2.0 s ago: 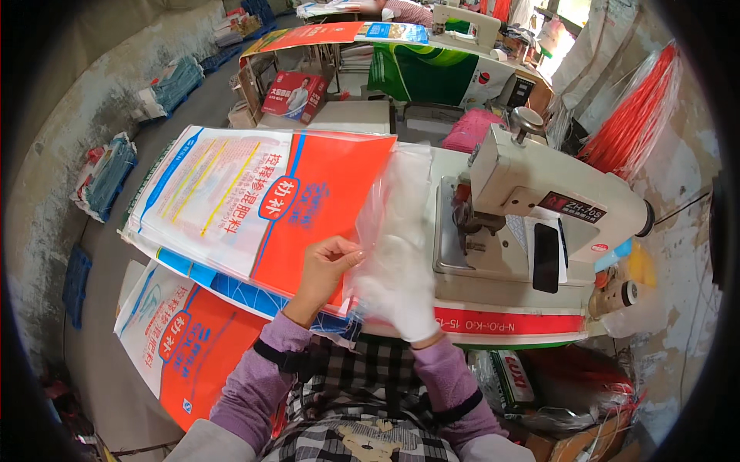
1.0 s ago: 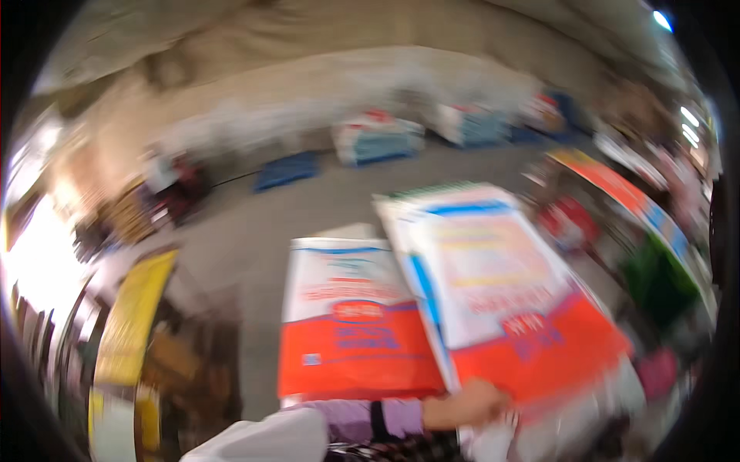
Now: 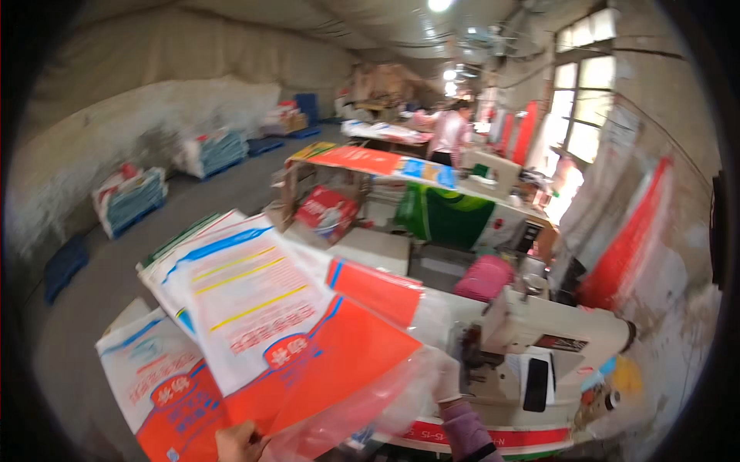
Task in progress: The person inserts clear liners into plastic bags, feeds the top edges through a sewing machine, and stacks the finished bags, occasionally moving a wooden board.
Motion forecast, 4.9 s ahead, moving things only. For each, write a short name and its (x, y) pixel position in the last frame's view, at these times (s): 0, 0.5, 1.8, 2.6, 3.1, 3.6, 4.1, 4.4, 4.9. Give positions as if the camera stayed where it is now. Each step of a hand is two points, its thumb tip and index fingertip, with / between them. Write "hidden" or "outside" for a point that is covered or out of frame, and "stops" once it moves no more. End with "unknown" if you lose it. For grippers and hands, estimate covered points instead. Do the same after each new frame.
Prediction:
orange and white plastic bag with clear liner: (283, 335) (287, 336) (311, 351) (324, 341) (407, 388) (417, 361) (405, 357) (420, 360) (418, 353)
left hand: (272, 438)/(254, 438) (268, 431)/(250, 435) (254, 439)/(242, 438) (462, 337)/(462, 335) (460, 355)/(470, 360) outside/(447, 448) outside (428, 443)/(424, 436) (372, 440)/(373, 436)
right hand: (425, 361)/(422, 357) (415, 383)/(412, 377) (421, 380)/(428, 363) (347, 409)/(347, 393) outside/(456, 459) (445, 454)/(449, 440) (402, 419)/(408, 409) (461, 412)/(445, 400) (425, 422)/(449, 405)

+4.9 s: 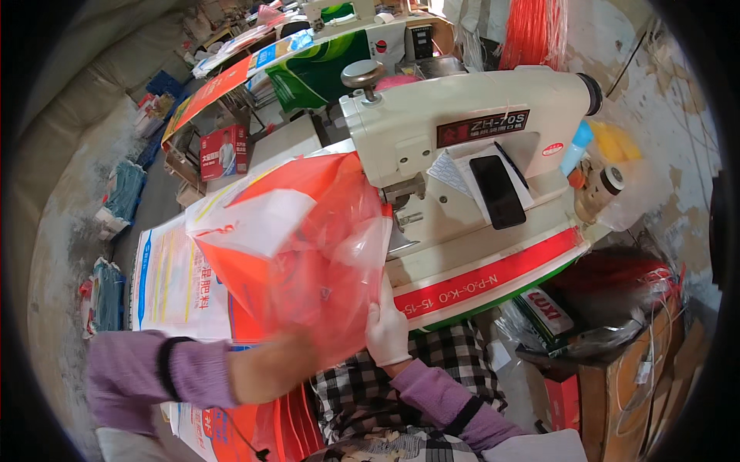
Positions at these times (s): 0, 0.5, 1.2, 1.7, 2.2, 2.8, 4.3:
orange and white plastic bag with clear liner: (295, 248) (324, 234) (276, 262) (271, 244) (254, 275) (255, 291) (215, 330)
left hand: (305, 375)/(305, 369) (387, 383)/(382, 360) (386, 381)/(405, 370) (160, 244)/(161, 237) (209, 311)/(216, 280) (390, 264)/(384, 235) (252, 274)/(240, 263)
right hand: (373, 307)/(387, 273) (387, 250)/(394, 217) (386, 246)/(396, 218) (374, 297)/(382, 277) (356, 379)/(346, 371) (382, 377)/(396, 381) (311, 301)/(309, 303)

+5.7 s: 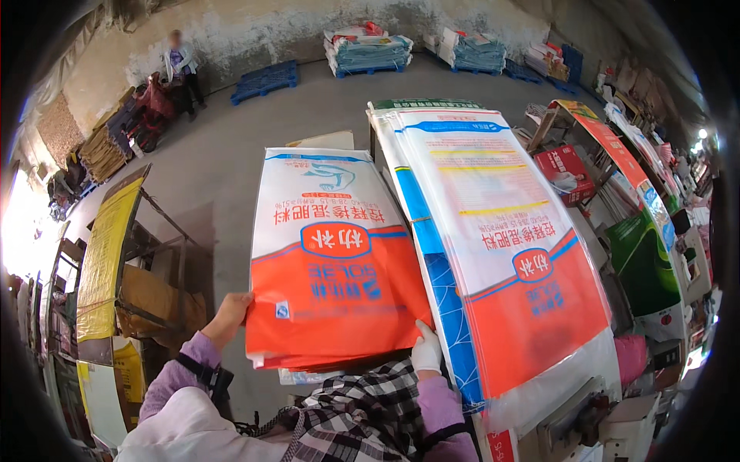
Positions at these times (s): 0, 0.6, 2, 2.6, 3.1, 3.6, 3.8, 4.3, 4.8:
orange and white plastic bag with clear liner: (333, 254) (336, 255) (342, 242) stops
orange and white plastic bag with clear liner: (515, 237) (515, 237) (517, 238) (514, 242) (502, 238) (497, 242) (502, 240) (483, 240) (457, 255)
left hand: (255, 293)/(261, 306) (265, 327)/(264, 321) (536, 396)/(530, 397) (533, 397)/(528, 394) (549, 350)/(547, 356) (520, 364)/(525, 356) (524, 356)/(506, 355) (480, 370)/(477, 365) (406, 349)/(403, 345)
right hand: (421, 338)/(419, 325) (425, 356)/(429, 343) (533, 404)/(529, 399) (528, 407)/(530, 398) (521, 409)/(525, 407) (518, 368)/(520, 368) (506, 379)/(509, 368) (468, 361)/(475, 352) (556, 404)/(574, 403)

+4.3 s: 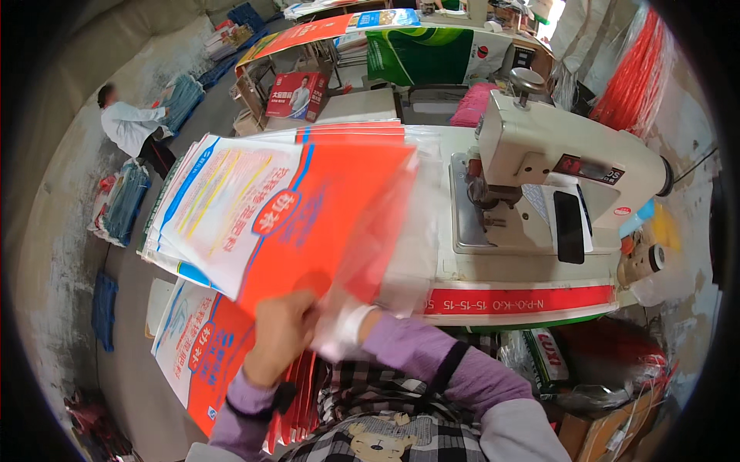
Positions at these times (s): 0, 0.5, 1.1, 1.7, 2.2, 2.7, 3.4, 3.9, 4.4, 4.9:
orange and white plastic bag with clear liner: (277, 217) (272, 249) (251, 261) (373, 249) (369, 222) (354, 216) (365, 239) (382, 198) (356, 210) (370, 219)
left hand: (318, 309)/(308, 312) (275, 358)/(267, 361) (196, 342)/(193, 330) (442, 178)/(459, 178) (452, 199)/(459, 194) (408, 342)/(384, 351) (411, 406)/(413, 379) (451, 284)/(448, 274) (426, 365)/(439, 352) (445, 391)/(453, 384)
right hand: (328, 305)/(327, 293) (425, 231)/(435, 211) (344, 281)/(326, 266) (487, 339)/(492, 320) (475, 318)/(471, 305) (436, 261)/(439, 240) (447, 361)/(467, 323) (464, 283)/(471, 249) (444, 299)/(470, 261) (451, 236)/(455, 231)

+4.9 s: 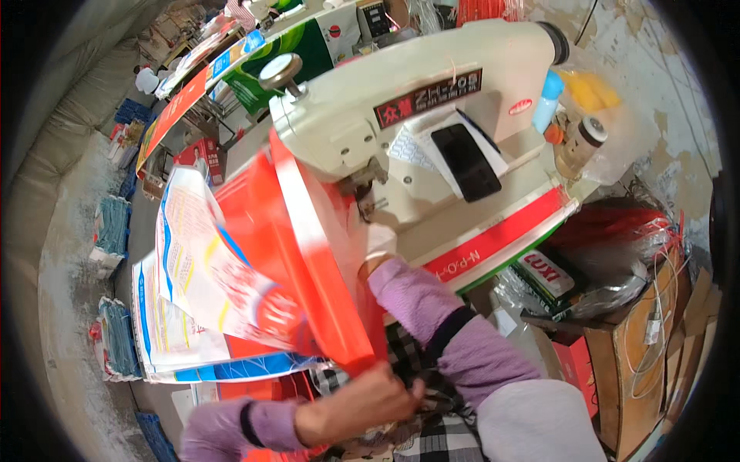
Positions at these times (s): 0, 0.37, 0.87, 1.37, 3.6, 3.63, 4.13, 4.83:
orange and white plastic bag with clear liner: (277, 266) (259, 234) (226, 266) (224, 296) (250, 430) stops
stack of orange and white bags: (266, 393) (266, 393) (266, 393) (266, 393) (252, 440) (253, 441) (254, 428) (260, 430)
left hand: (378, 401)/(388, 390) (183, 200)/(200, 185) (124, 311)/(126, 308) (309, 227)/(315, 217) outside outside outside outside
right hand: (351, 240)/(354, 232) (352, 276)/(351, 246) (346, 359)/(338, 351) (373, 366)/(378, 366) (294, 367)/(277, 360) (294, 372)/(278, 362) (348, 368)/(352, 368) (356, 388)/(360, 381)

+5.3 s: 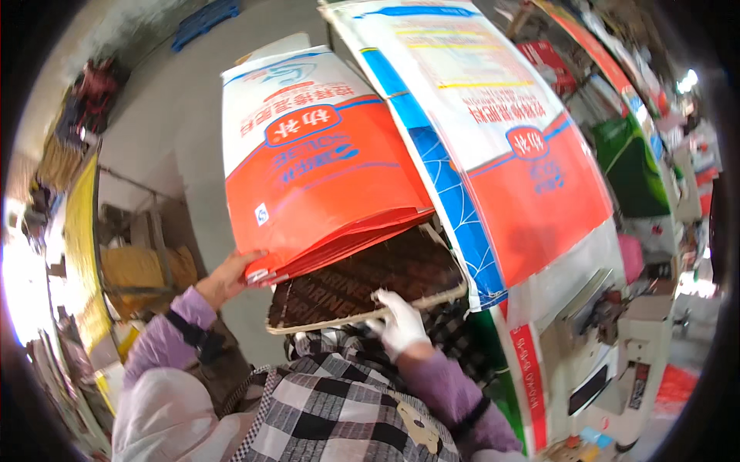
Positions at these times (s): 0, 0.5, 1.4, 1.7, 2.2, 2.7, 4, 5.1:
orange and white plastic bag with clear liner: (312, 156) (312, 119) stops
orange and white plastic bag with clear liner: (509, 129) (509, 129) (509, 129) (509, 129) (509, 129) (517, 138) (513, 128) (494, 152)
dark wooden board with lettering: (364, 277) (298, 186) (346, 213) (351, 211) (354, 223) (409, 217) stops
stack of orange and white bags: (318, 173) (310, 132) stops
left hand: (266, 248)/(274, 249) (251, 276)/(258, 263) (324, 299)/(324, 290) (238, 280)/(245, 282) (252, 194)/(247, 183) (537, 275)/(532, 269) (542, 245)/(549, 229) (398, 239)/(415, 229)
right hand: (377, 304)/(382, 291) (378, 219)/(369, 217) (396, 242)/(388, 244) (398, 247)/(385, 249) (398, 260)/(393, 257) (515, 341)/(515, 329) (530, 255)/(533, 257) (567, 278)/(574, 274)

